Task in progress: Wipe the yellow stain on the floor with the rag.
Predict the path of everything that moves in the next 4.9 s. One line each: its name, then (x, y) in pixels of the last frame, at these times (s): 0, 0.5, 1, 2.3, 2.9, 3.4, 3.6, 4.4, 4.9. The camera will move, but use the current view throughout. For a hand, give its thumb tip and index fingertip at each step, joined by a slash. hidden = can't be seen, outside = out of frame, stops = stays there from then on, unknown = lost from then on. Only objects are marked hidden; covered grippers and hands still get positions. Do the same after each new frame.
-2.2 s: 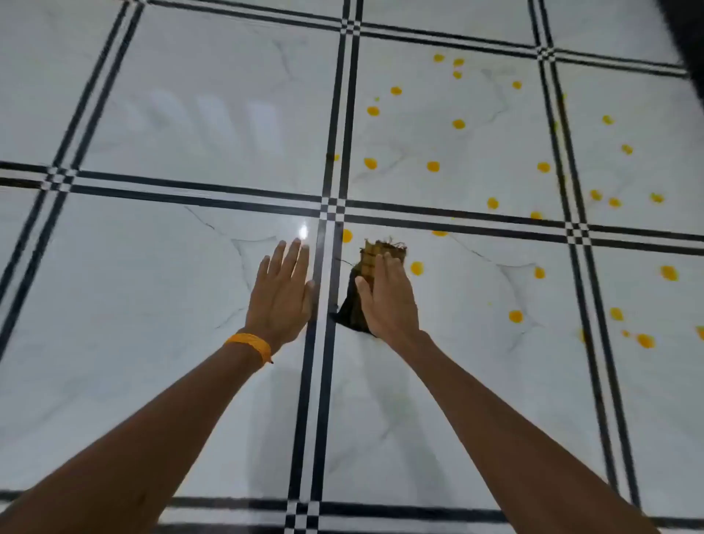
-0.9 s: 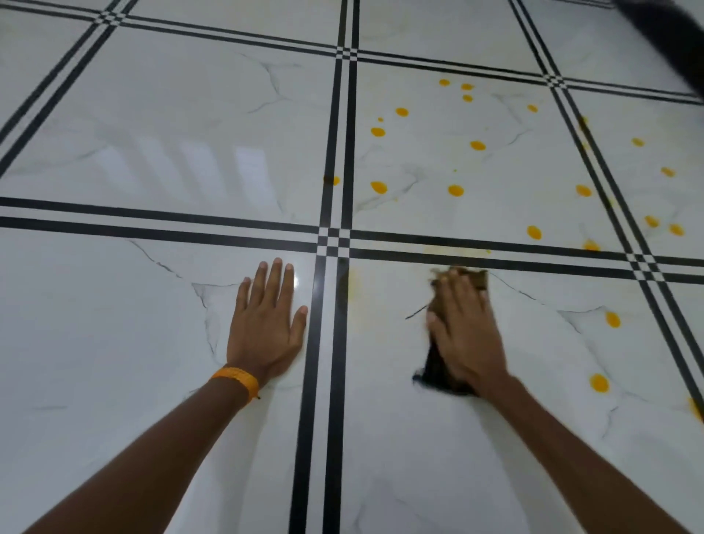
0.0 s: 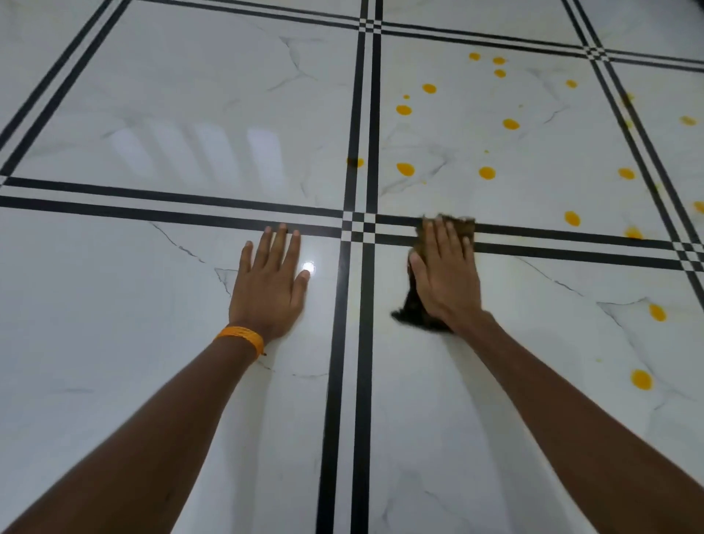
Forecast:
brown and black plaid rag: (437, 274) (420, 277) (532, 349) (592, 353) (646, 531) outside outside outside (690, 435)
left hand: (304, 272)/(292, 235) (294, 277)/(283, 240) (439, 299)/(424, 257) (483, 297)/(467, 255) (562, 335)/(543, 290) (568, 340)/(550, 293) (568, 342)/(549, 295) (573, 345)/(558, 302) (616, 351)/(608, 307)
right hand: (420, 251)/(437, 224) (403, 255)/(422, 230) (515, 322)/(534, 293) (577, 324)/(603, 303) (617, 497)/(642, 449) outside outside outside (673, 408)/(694, 371)

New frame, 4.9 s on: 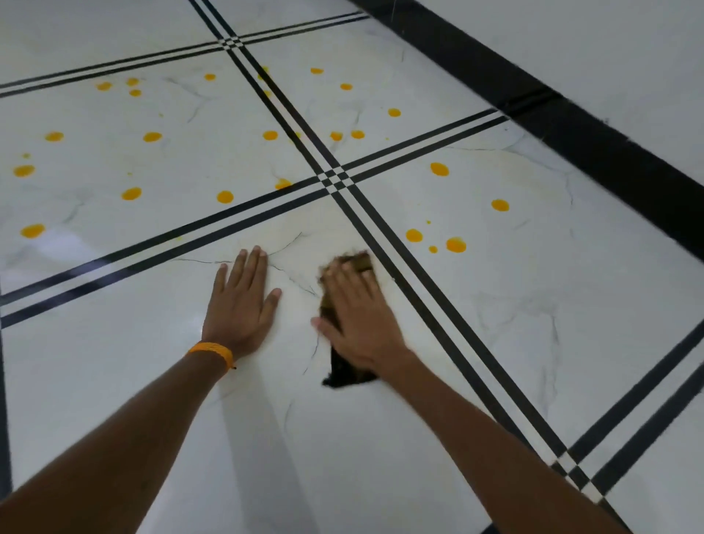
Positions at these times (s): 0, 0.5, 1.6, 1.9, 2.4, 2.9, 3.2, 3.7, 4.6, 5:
brown and black plaid rag: (349, 320) (340, 340) (390, 208) (378, 219) (378, 247) (407, 270) (403, 254) (449, 248) (496, 219) (486, 205)
left hand: (274, 288)/(261, 253) (273, 286)/(263, 252) (279, 263)/(273, 231) (282, 263)/(276, 232) (281, 263)/(273, 231) (280, 263)/(273, 231) (276, 269)/(270, 238) (288, 258)/(276, 232) (347, 216)/(334, 192) (348, 217)/(334, 193)
right hand: (319, 309)/(337, 267) (309, 343)/(314, 296) (399, 192)/(395, 178) (369, 240)/(362, 237) (361, 225)/(395, 213) (390, 266)/(393, 233) (382, 246)/(387, 219) (429, 235)/(445, 215) (481, 202)/(490, 189) (469, 185)/(492, 173)

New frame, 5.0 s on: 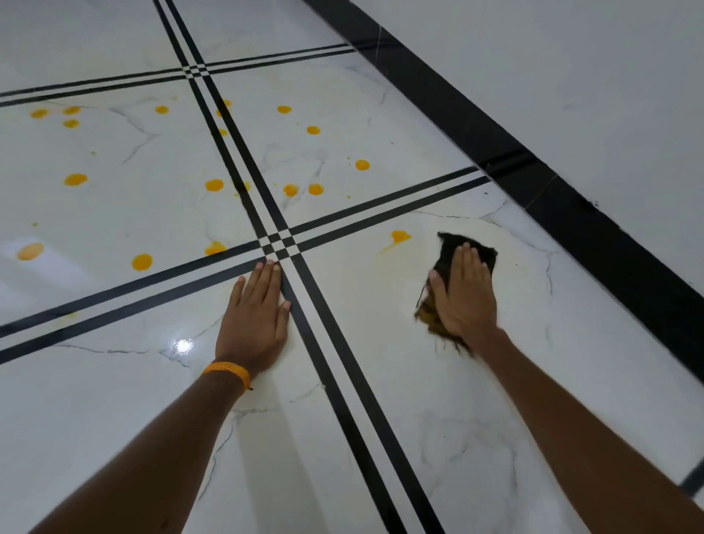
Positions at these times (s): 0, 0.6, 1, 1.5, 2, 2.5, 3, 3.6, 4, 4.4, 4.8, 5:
brown and black plaid rag: (455, 291) (362, 266) (396, 258) (374, 279) (366, 297) (353, 271) (374, 201) (329, 182) (263, 189) (263, 200) (264, 214) (223, 247)
left hand: (285, 300)/(275, 265) (277, 297)/(265, 262) (282, 299)/(270, 264) (229, 306)/(212, 271) (235, 305)/(215, 271) (234, 299)/(215, 267) (239, 295)/(210, 266) (185, 305)/(127, 297) (186, 302)/(129, 293) (183, 306)/(129, 296) (183, 304)/(133, 296) (156, 316)/(103, 301)
right hand: (436, 268)/(467, 250) (339, 255)/(364, 232) (371, 238)/(405, 225) (345, 264)/(373, 240) (339, 275)/(365, 256) (328, 270)/(333, 239) (349, 195)/(352, 173) (296, 172)/(320, 157) (223, 179)/(250, 159) (224, 191)/(242, 170) (229, 212)/(237, 186) (186, 253)/(192, 220)

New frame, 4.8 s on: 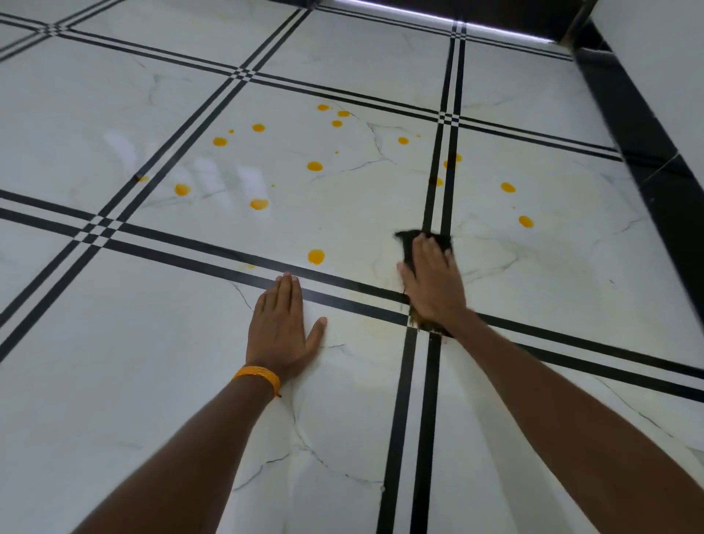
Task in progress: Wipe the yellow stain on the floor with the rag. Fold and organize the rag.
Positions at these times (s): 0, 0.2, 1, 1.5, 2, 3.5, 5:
brown and black plaid rag: (428, 280) (377, 288) (317, 268) (360, 295) (391, 378) (464, 295) (441, 272)
left hand: (318, 316)/(291, 281) (295, 312)/(271, 273) (293, 312)/(270, 274) (288, 314)/(266, 277) (314, 297)/(298, 264) (466, 258)/(466, 268) (435, 206)/(419, 202)
right hand: (402, 263)/(421, 240) (348, 277)/(368, 248) (289, 258)/(309, 234) (333, 286)/(350, 255) (372, 379)/(371, 334) (486, 281)/(492, 267) (506, 250)/(495, 252)

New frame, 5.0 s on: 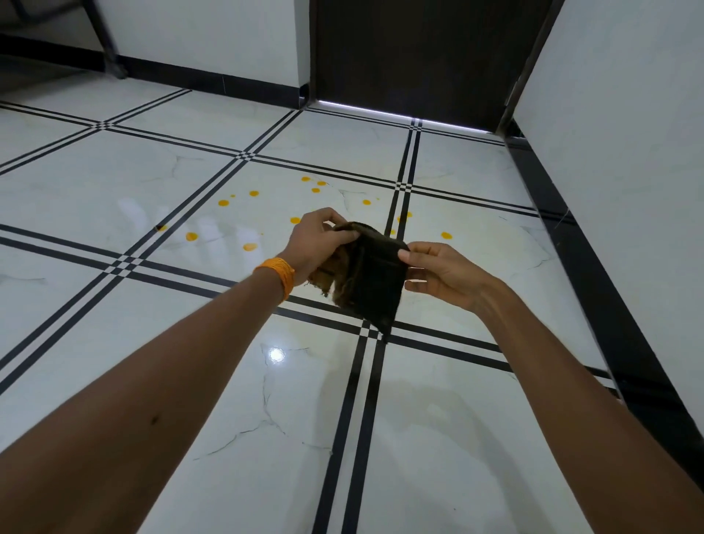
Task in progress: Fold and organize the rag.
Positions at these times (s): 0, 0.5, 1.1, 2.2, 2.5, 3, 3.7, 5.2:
brown and black plaid rag: (363, 273) (385, 273) (348, 287) (368, 256) (345, 264) (351, 265) (354, 248) (345, 266)
left hand: (357, 232)/(349, 231) (389, 227)/(382, 243) (367, 220)/(358, 224) (349, 217)/(362, 215) (345, 238)/(345, 231) (326, 228)/(326, 206) (316, 209)/(311, 215) (309, 257)/(313, 235)
right hand: (398, 256)/(393, 259) (384, 225)/(383, 232) (391, 285)/(395, 248) (404, 205)/(377, 223) (385, 241)/(375, 235) (393, 246)/(417, 219) (402, 225)/(401, 221) (382, 270)/(381, 246)

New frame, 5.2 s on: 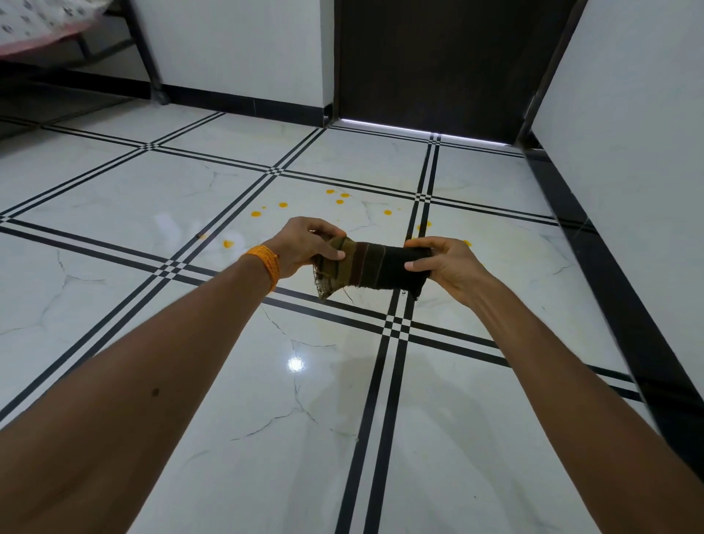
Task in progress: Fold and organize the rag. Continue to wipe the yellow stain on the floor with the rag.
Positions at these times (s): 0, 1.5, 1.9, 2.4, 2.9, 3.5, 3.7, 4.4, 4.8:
brown and black plaid rag: (372, 266) (350, 176) outside hidden outside (145, 232) (194, 242) (269, 254) (290, 257)
left hand: (340, 258)/(343, 239) (361, 140)/(363, 144) outside unknown
right hand: (406, 271)/(404, 249) (360, 113)/(367, 128) outside unknown

